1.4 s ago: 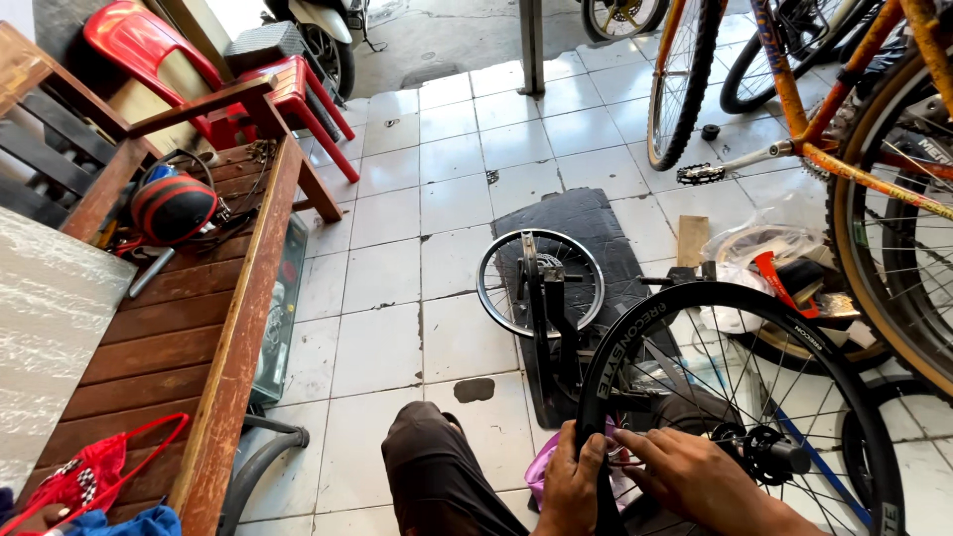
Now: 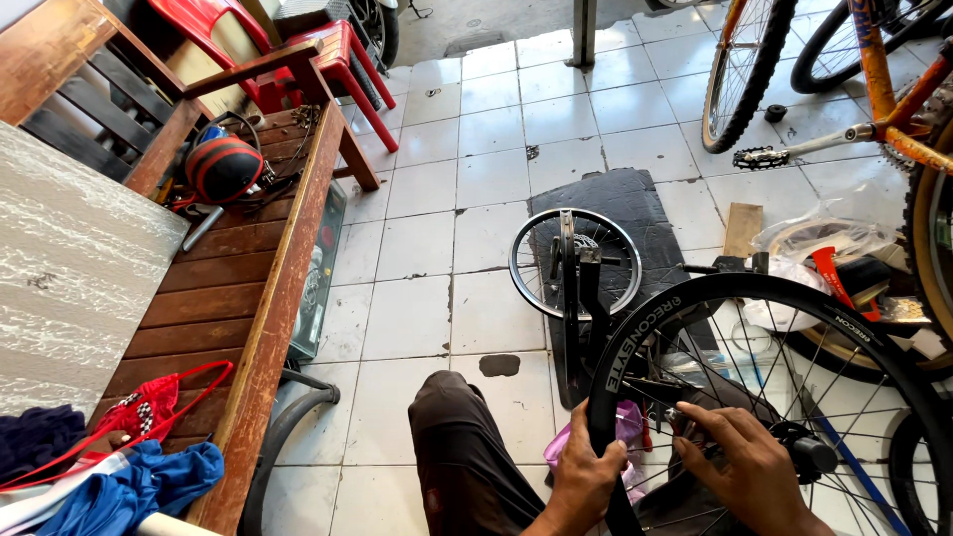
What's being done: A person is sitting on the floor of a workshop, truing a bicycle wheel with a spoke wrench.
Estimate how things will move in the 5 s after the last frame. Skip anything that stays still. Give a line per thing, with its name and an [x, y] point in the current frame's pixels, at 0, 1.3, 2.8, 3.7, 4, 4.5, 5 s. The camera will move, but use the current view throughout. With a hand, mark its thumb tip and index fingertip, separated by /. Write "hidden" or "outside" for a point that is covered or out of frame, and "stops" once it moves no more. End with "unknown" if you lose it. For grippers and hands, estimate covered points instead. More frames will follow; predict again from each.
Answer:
black Recon bicycle wheel: [774, 429] [768, 451] [783, 416] [783, 415] [785, 429] stops
small metal spoke wrench: [664, 421] [673, 429] [645, 413] [643, 413] [636, 417] [646, 418] [643, 424]
left hand: [620, 440]/[605, 403] [608, 411]/[590, 383] [625, 398]/[612, 359] [632, 398]/[619, 402] [627, 396]/[620, 400] [631, 399]/[622, 398] [635, 402]/[618, 383]
right hand: [680, 444]/[682, 404] [672, 447]/[677, 417] [638, 437]/[656, 414] [634, 435]/[644, 420] [632, 412]/[647, 445] [655, 418]/[670, 434] [641, 439]/[654, 436]

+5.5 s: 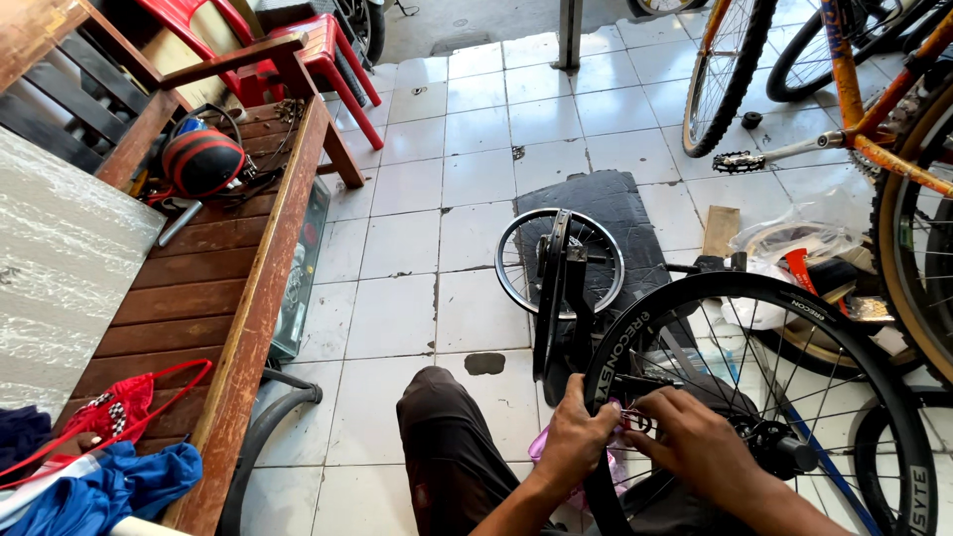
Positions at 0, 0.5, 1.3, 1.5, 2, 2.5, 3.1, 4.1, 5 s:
black Recon bicycle wheel: [759, 426] [757, 424] [754, 446] [750, 444] [758, 444] [759, 439] [763, 440] [763, 441] [835, 402]
small metal spoke wrench: [630, 418] [620, 419] [628, 417] [628, 417] [634, 421] [627, 420] [635, 422] [639, 422] [727, 420]
left hand: [614, 402]/[606, 396] [610, 394]/[603, 396] [608, 385]/[612, 399] [607, 386]/[605, 399] [616, 401]/[609, 394] [624, 401]/[598, 387] [625, 405]/[612, 398] [635, 410]/[619, 399] [720, 402]/[693, 391]
right hand: [624, 441]/[638, 417] [622, 432]/[637, 423] [632, 441]/[644, 412] [631, 428]/[641, 412] [622, 442]/[636, 411] [625, 429]/[632, 442] [630, 441]/[638, 413] [640, 418]/[647, 445] [733, 406]/[722, 435]

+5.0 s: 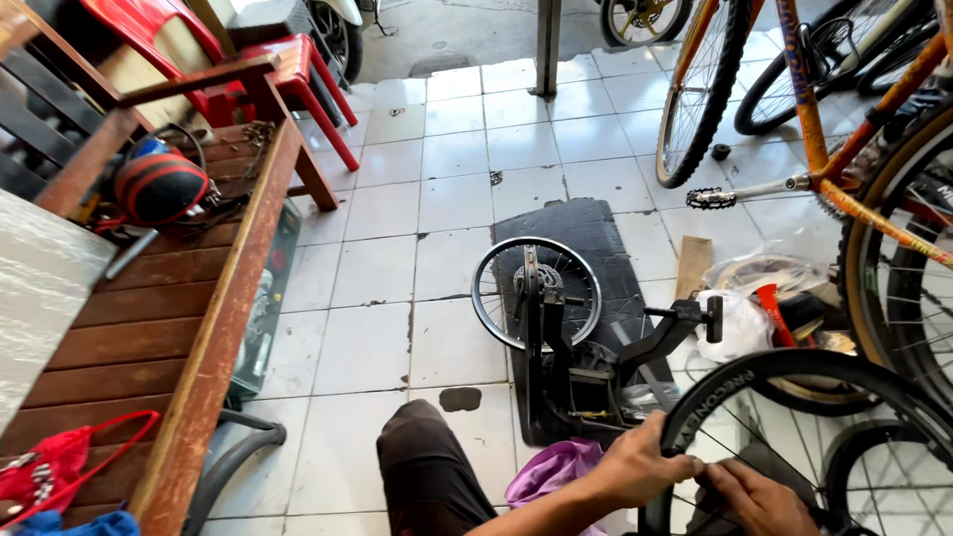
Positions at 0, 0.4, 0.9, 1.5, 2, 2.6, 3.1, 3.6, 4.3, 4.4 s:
black Recon bicycle wheel: [812, 462] [767, 449] [733, 439] [740, 443] [732, 442] [725, 440] [733, 502] [740, 506] [738, 465] [736, 463]
small metal spoke wrench: [704, 472] [685, 470] [650, 457] [651, 453] [649, 453] [642, 453] [632, 463] [634, 462] [640, 455] [641, 456]
left hand: [698, 463]/[671, 447] [663, 443]/[656, 435] [615, 446]/[607, 430] [613, 442]/[611, 428] [613, 437]/[605, 410] [606, 440]/[608, 420] [601, 414]/[604, 435] [609, 414]/[609, 430] [617, 436]/[610, 422] [613, 436]/[610, 422]
right hand: [711, 459]/[700, 487] [688, 485]/[686, 456] [652, 462]/[656, 456] [650, 468]/[660, 442] [645, 468]/[652, 444] [638, 483]/[647, 437] [628, 480]/[641, 455] [638, 475]/[640, 449] [639, 472]/[643, 448] [632, 481]/[641, 442]

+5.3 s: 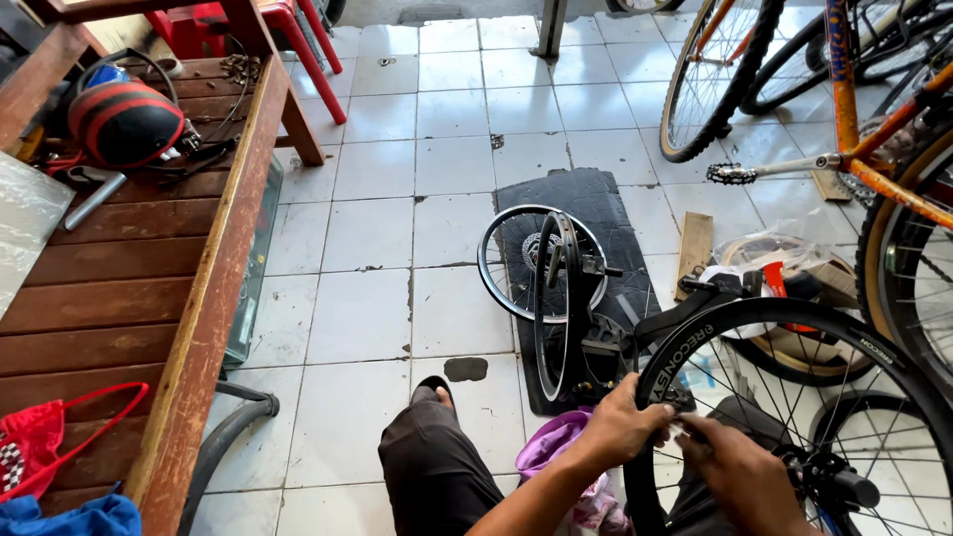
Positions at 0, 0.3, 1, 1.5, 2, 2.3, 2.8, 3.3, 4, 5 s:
black Recon bicycle wheel: [792, 436] [797, 479] [798, 482] [795, 478] [802, 459] [807, 458] [800, 459] [802, 461] [795, 481] [818, 481]
small metal spoke wrench: [679, 427] [683, 435] [682, 433] [679, 431] [681, 430] [681, 428] [678, 431] [675, 427] [674, 433] [678, 447]
left hand: [670, 406]/[664, 397] [669, 413]/[658, 405] [678, 419]/[662, 410] [669, 404]/[664, 406] [680, 405]/[669, 408] [673, 404]/[665, 405] [673, 407]/[666, 406] [670, 401]/[663, 408] [663, 403]/[664, 422] [669, 399]/[646, 390]
right hand: [683, 448]/[688, 417] [676, 458]/[691, 422] [679, 444]/[688, 424] [681, 453]/[686, 423] [680, 439]/[690, 452] [681, 459]/[688, 421] [674, 462]/[681, 415] [674, 441]/[675, 422] [695, 456]/[694, 432] [685, 466]/[684, 442]

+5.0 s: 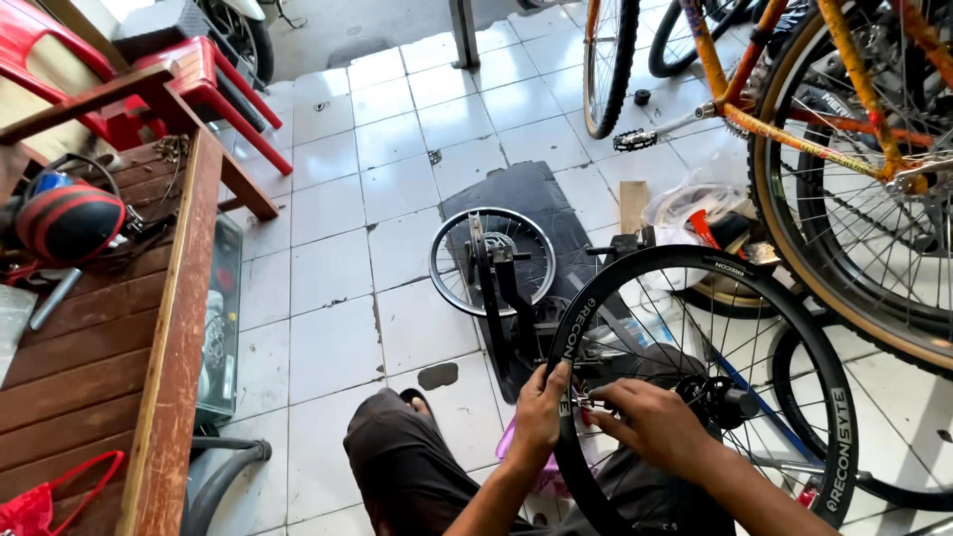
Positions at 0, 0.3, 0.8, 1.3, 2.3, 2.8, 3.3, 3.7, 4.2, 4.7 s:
small metal spoke wrench: [585, 404] [586, 404] [591, 407] [588, 411] [607, 391] [596, 376] [601, 387] [598, 387] stops
left hand: [563, 363]/[558, 360] [579, 375]/[578, 374] [580, 390]/[577, 377] [577, 393]/[571, 382] [583, 366]/[580, 346] [583, 373]/[572, 356] [589, 381]/[579, 357] [584, 376]/[577, 360] [584, 375]/[575, 362] [578, 378]/[569, 375]
right hand: [591, 419]/[592, 398] [588, 419]/[590, 396] [596, 420]/[593, 400] [589, 427]/[585, 410] [609, 414]/[613, 380] [594, 396]/[594, 371] [596, 399]/[594, 371] [596, 398]/[598, 382] [599, 401]/[594, 384] [602, 390]/[596, 390]

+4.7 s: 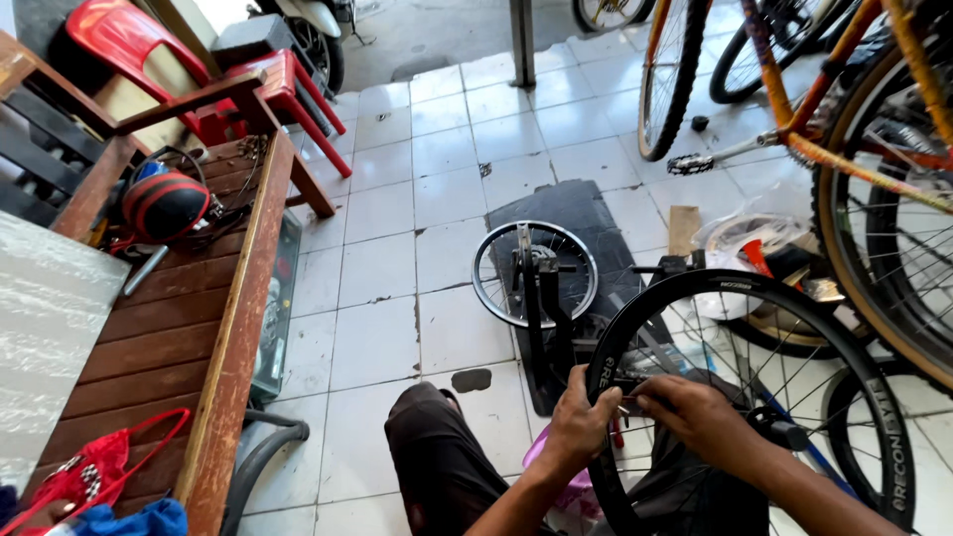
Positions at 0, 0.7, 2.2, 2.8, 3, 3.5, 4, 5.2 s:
black Recon bicycle wheel: [749, 421] [741, 429] [732, 426] [736, 429] [731, 422] [728, 419] [733, 423] [729, 415]
small metal spoke wrench: [627, 399] [628, 403] [612, 424] [616, 411] [612, 415] [619, 417] [614, 426] [622, 417]
left hand: [615, 388]/[607, 384] [624, 391]/[606, 370] [608, 421]/[586, 397] [611, 408]/[595, 400] [589, 395]/[592, 407] [606, 405]/[599, 406] [604, 411]/[599, 408] [606, 418]/[594, 408]
right hand: [639, 404]/[632, 403] [643, 414]/[635, 407] [617, 422]/[616, 416] [619, 425]/[615, 401] [625, 421]/[621, 410] [634, 435]/[624, 427] [626, 434]/[614, 420] [630, 433]/[619, 427]

